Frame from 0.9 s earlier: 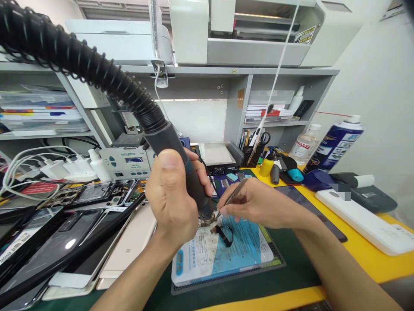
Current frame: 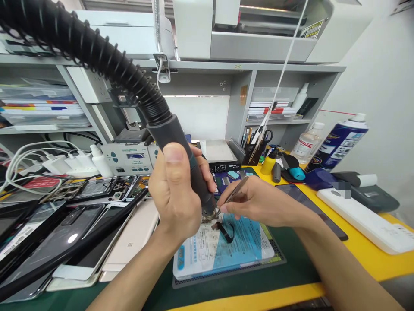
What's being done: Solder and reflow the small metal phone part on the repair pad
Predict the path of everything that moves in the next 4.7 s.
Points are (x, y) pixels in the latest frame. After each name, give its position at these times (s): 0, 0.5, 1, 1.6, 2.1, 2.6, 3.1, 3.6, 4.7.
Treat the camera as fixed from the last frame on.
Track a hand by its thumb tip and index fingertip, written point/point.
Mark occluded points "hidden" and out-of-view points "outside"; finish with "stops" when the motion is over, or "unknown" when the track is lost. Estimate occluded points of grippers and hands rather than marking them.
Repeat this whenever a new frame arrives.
left hand: (167, 140)/(203, 156) (171, 140)/(203, 156) (168, 140)/(203, 156) (166, 141)/(201, 156) (169, 137)/(203, 156) (175, 137)/(203, 155) (174, 136)/(202, 155) (164, 130)/(195, 151) (170, 134)/(200, 154)
right hand: (223, 208)/(220, 215) (223, 208)/(220, 215) (225, 208)/(223, 217) (225, 208)/(223, 217) (226, 210)/(222, 218) (226, 210)/(225, 220) (226, 210)/(226, 221) (224, 210)/(228, 221) (225, 209)/(222, 218)

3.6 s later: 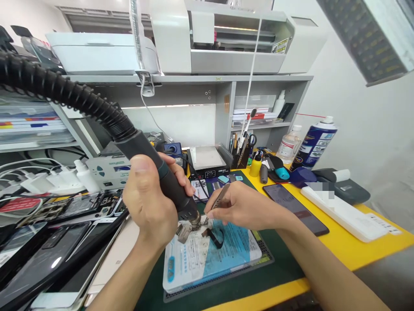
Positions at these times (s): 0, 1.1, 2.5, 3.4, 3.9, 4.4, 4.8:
hot air gun with black hose: (160, 175) (166, 177) (154, 176) (24, 39) (80, 78) (85, 84) (94, 93)
metal tweezers: (218, 200) (218, 200) (220, 192) (224, 173) (222, 175) (224, 169) (225, 170)
left hand: (137, 151)/(175, 164) (142, 154)/(179, 166) (117, 149)/(162, 160) outside (81, 55)/(64, 48) (103, 68)/(88, 57) (178, 217)/(178, 220)
right hand: (211, 216)/(215, 227) (212, 215)/(210, 225) (212, 207)/(212, 210) (212, 177)/(208, 185) (209, 181)/(209, 187) (210, 177)/(210, 180) (212, 173)/(215, 182)

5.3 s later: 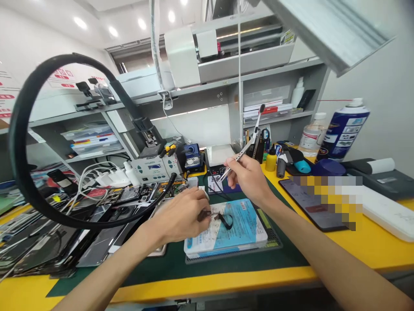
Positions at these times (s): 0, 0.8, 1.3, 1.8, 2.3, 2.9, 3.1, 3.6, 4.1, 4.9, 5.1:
metal tweezers: (235, 161) (208, 182) (209, 195) (202, 175) (195, 177) (174, 180) (174, 179) (171, 181) (169, 182) (179, 176) (178, 179)
black flex cable: (225, 221) (225, 221) (223, 223) (215, 194) (206, 195) (193, 202) (194, 205) (195, 207) (194, 208) (200, 205) (199, 206)
small metal phone part: (213, 213) (201, 214) (204, 219) (205, 221) stops
left hand: (208, 215)/(208, 216) (194, 215)/(196, 212) (196, 219)/(199, 216) (197, 220)/(199, 218) (197, 217)/(201, 215) (186, 201)/(186, 212) (186, 202)/(186, 213) (190, 202)/(188, 214) (190, 203)/(187, 215) (188, 204)/(192, 210) (190, 204)/(192, 215)
right hand: (226, 158)/(225, 167) (220, 199)/(225, 206) (225, 218)/(225, 217) (223, 189)/(221, 190) (210, 192)/(214, 194) (190, 206)/(194, 201) (190, 204)/(198, 205) (189, 206)/(196, 208) (187, 205)/(195, 208) (197, 198)/(200, 206) (195, 198)/(199, 207)

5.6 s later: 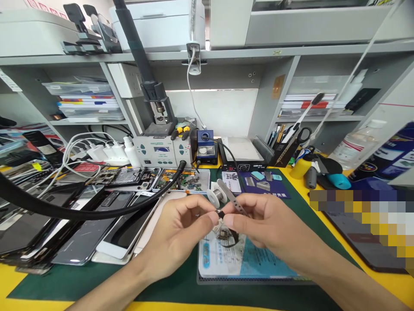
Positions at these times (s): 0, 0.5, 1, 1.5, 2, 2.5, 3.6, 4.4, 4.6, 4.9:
metal tweezers: (232, 198) (251, 227) (270, 254) stops
black flex cable: (224, 219) (197, 197) (189, 189) (184, 198) (195, 201) (194, 205) (194, 215) (198, 208) (199, 206) (203, 199)
metal clamp with blue tip: hidden (213, 220) (213, 220) (211, 199) (216, 190) (215, 195) (217, 200) (217, 190) stops
left hand: (219, 212)/(217, 222) (195, 192)/(193, 198) (192, 190)/(185, 193) (194, 190)/(187, 195) (202, 192)/(198, 195) (204, 190)/(203, 193) (204, 196)/(211, 189) (208, 200)/(207, 197) (207, 199)/(206, 194) (211, 196)/(208, 190)

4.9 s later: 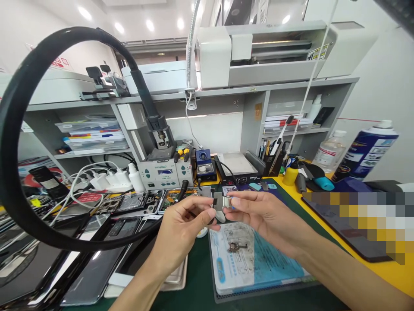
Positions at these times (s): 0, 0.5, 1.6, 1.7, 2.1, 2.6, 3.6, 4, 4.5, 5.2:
black flex cable: (212, 213) (213, 211) (231, 264) (236, 273) (234, 270) (234, 268) (249, 245) (258, 254) (263, 260) (245, 272)
metal clamp with blue tip: (222, 201) (222, 203) (222, 244) (218, 244) (217, 241) (216, 238) (247, 220) (255, 224) (260, 230) (247, 236)
left hand: (219, 209)/(215, 205) (222, 211)/(216, 203) (207, 204)/(208, 209) (208, 205)/(208, 211) (205, 207)/(206, 209) (201, 230)/(203, 240) (224, 301)/(221, 221) (227, 302)/(223, 226) (228, 291)/(222, 225) (238, 230)/(236, 247)
right hand: (230, 199)/(225, 197) (228, 200)/(224, 198) (215, 234)/(211, 234) (214, 232)/(209, 230) (212, 231)/(211, 227) (214, 232)/(215, 235) (248, 216)/(256, 217) (257, 221)/(268, 223) (261, 225)/(272, 229) (248, 238)/(257, 233)

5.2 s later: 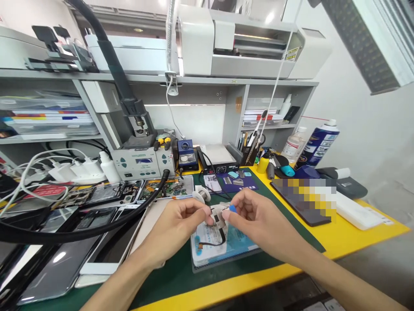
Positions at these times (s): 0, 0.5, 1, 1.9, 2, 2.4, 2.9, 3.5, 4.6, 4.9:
black flex cable: (219, 241) (214, 233) (214, 243) (223, 241) (222, 239) (218, 228) (211, 231) (209, 232) (212, 228) (210, 225)
metal clamp with blue tip: (222, 213) (218, 215) (222, 218) (234, 219) (233, 219) (229, 220) (226, 227) (226, 230) (231, 226) (229, 226)
left hand: (214, 208)/(212, 223) (210, 204)/(208, 221) (213, 205)/(212, 221) (207, 222)/(206, 224) (206, 223)/(208, 221) (221, 233)/(218, 231) (217, 230)/(218, 234) (216, 234)/(218, 227) (221, 234)/(223, 223) (218, 228)/(222, 221)
right hand: (223, 214)/(231, 210) (224, 217)/(221, 217) (228, 219)/(224, 215) (238, 216)/(239, 219) (239, 215)/(240, 221) (232, 221)/(238, 228) (233, 241)/(235, 241) (229, 244)/(234, 239) (235, 235)/(241, 238) (232, 238)/(238, 238)

